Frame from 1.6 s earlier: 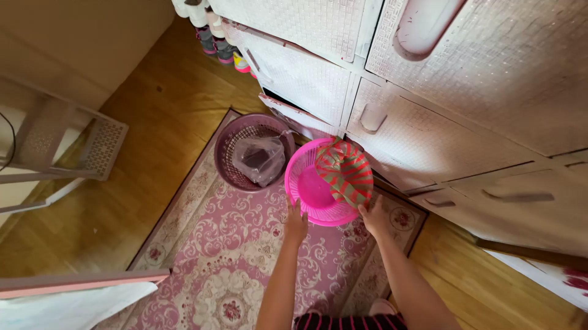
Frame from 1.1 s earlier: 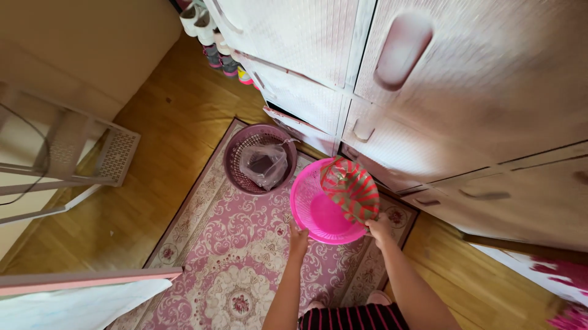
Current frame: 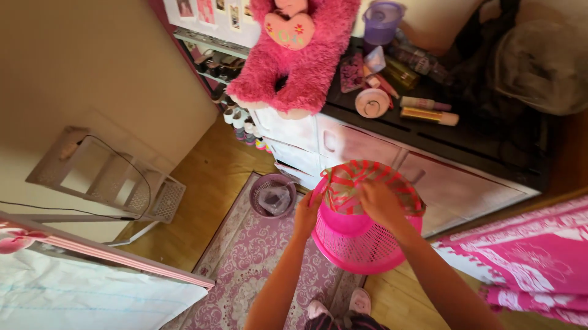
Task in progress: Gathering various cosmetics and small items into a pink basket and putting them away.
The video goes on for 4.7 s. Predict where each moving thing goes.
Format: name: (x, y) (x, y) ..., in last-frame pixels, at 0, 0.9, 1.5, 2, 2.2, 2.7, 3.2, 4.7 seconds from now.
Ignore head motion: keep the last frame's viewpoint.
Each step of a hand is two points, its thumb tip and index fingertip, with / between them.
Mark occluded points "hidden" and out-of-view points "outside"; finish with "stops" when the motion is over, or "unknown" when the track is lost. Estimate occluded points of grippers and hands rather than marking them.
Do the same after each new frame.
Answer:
pink plastic basket: (366, 218) (384, 215) (345, 194) (337, 192) (340, 193) (340, 190) (345, 195) (342, 186)
red and green striped plastic bag: (367, 187) (380, 190) (342, 174) (335, 173) (336, 174) (334, 172) (337, 176) (331, 169)
thin black hair tie: (372, 107) (372, 107) (372, 107) (372, 107) (372, 107) (371, 111) (367, 117) (352, 125)
left hand: (320, 194)/(323, 191) (334, 193)/(335, 190) (297, 184)/(301, 182) (292, 177)/(296, 176) (291, 178)/(297, 176) (289, 180)/(295, 178) (292, 183)/(298, 180) (288, 182)/(293, 179)
right hand: (358, 194)/(359, 186) (387, 212)/(392, 197) (392, 174)/(392, 163) (391, 139)/(393, 129) (380, 130)/(381, 113) (373, 130)/(371, 127) (369, 115)/(367, 113) (342, 135)/(342, 131)

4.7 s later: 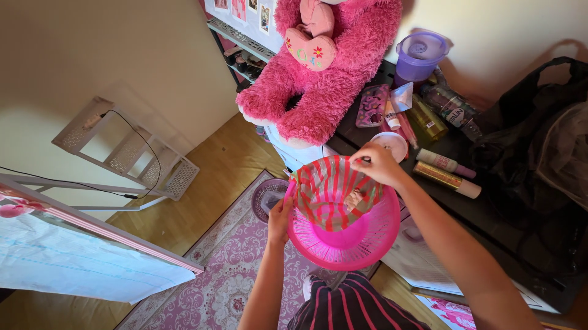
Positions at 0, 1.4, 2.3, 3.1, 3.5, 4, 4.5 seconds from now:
thin black hair tie: (362, 163) (332, 212) (331, 209) (330, 207) (329, 205) hidden hidden
round flat cosmetic container: (390, 147) (370, 141) (357, 140) (360, 137) (359, 137) (329, 203) (338, 205)
right hand: (353, 165)/(354, 162) (387, 130)/(391, 126) (374, 153)/(374, 147) (387, 132)/(386, 140) (388, 133)/(390, 139) (340, 199)/(342, 198) (352, 199)/(352, 196)

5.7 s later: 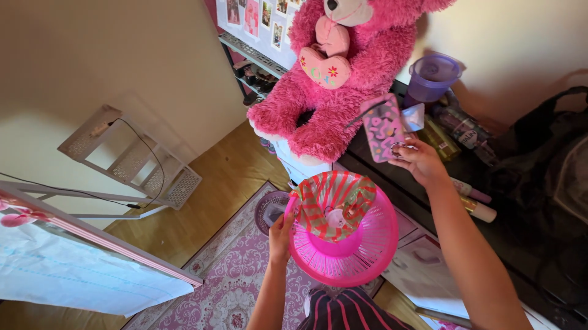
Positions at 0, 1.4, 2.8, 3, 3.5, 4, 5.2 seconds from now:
pink plastic basket: (342, 230) (342, 234) (347, 241) (344, 240) (340, 234) (347, 237) (340, 233)
red and green striped plastic bag: (334, 204) (331, 208) (339, 234) (339, 237) (341, 233) (347, 235) (339, 229)
pink patterned pouch: (383, 127) (354, 215) (341, 246) (341, 250) (343, 250) (349, 252) (341, 246)
gold bottle with white cap: (477, 209) (477, 209) (477, 209) (477, 209) (477, 209) (452, 210) (404, 190)
right hand: (403, 150)/(404, 140) (370, 190)/(358, 180) (323, 215)/(322, 207) (336, 222)/(339, 219) (358, 205)/(348, 200) (450, 219)/(463, 198) (408, 176)/(411, 156)

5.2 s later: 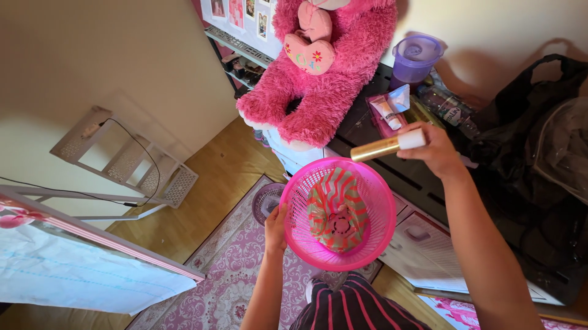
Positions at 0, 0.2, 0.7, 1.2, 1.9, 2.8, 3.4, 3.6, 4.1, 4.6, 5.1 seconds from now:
pink plastic basket: (338, 215) (337, 213) (338, 210) (333, 214) (333, 208) (339, 208) (339, 207) (339, 207) (337, 206) (334, 203) (343, 204)
red and green striped plastic bag: (337, 210) (335, 209) (336, 208) (333, 211) (337, 204) (342, 203) (341, 203) (341, 202) (341, 199) (338, 197) (343, 204)
pink patterned pouch: (339, 224) (339, 222) (340, 220) (341, 219) (342, 218) stops
gold bottle with white cap: (389, 146) (378, 150) (348, 187) hidden hidden hidden hidden hidden hidden hidden hidden
peach cream tube: (386, 112) (386, 112) (386, 112) (386, 112) (381, 108) (358, 107) (360, 113) (356, 114) (367, 109) (366, 119) (326, 191)
right hand: (401, 151)/(403, 132) (391, 160)/(390, 145) (354, 194)/(345, 178) (339, 200)/(331, 183) (384, 124)/(392, 116) (372, 128)/(381, 112) (375, 132)/(374, 122) (376, 142)/(367, 140) (383, 131)/(395, 116) (390, 128)/(393, 119) (328, 197)/(329, 190)

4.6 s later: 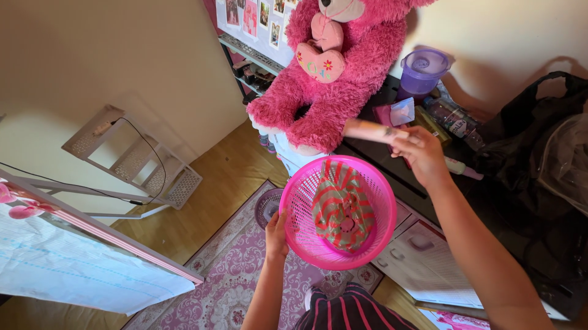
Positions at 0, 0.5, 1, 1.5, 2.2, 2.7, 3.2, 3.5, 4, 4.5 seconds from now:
peach cream tube: (375, 132) (332, 201) (330, 213) (334, 221) (337, 221) (336, 221) (337, 220) (336, 218) (335, 223) (338, 225)
slim pink cosmetic stick: hidden hidden hidden (407, 137) (375, 146) (365, 154) (382, 142) (382, 139) (339, 204) hidden
right hand: (398, 141)/(401, 133) (333, 207)/(334, 200) (341, 199)/(343, 195) (408, 151)/(411, 146) (381, 152)/(375, 152) (369, 156)/(370, 147) (374, 151)/(372, 140) (379, 149)/(374, 138) (343, 210)/(354, 211) (386, 152)/(383, 149)

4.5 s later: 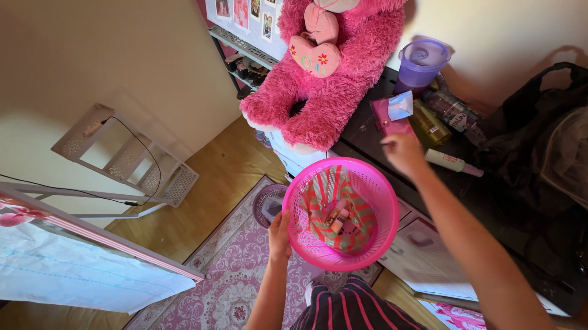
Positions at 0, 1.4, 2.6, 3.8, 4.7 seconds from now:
pink plastic basket: (340, 215) (342, 215) (345, 214) (351, 221) (338, 217)
red clip: hidden (371, 140) (344, 183) hidden hidden
pale green spray bottle with pink cap: (453, 163) (453, 163) (453, 163) (410, 159) (351, 151)
right hand: (386, 147)/(382, 143) (377, 152)/(375, 134) (348, 184)/(347, 174) (407, 160)/(410, 151) (358, 155)/(356, 138)

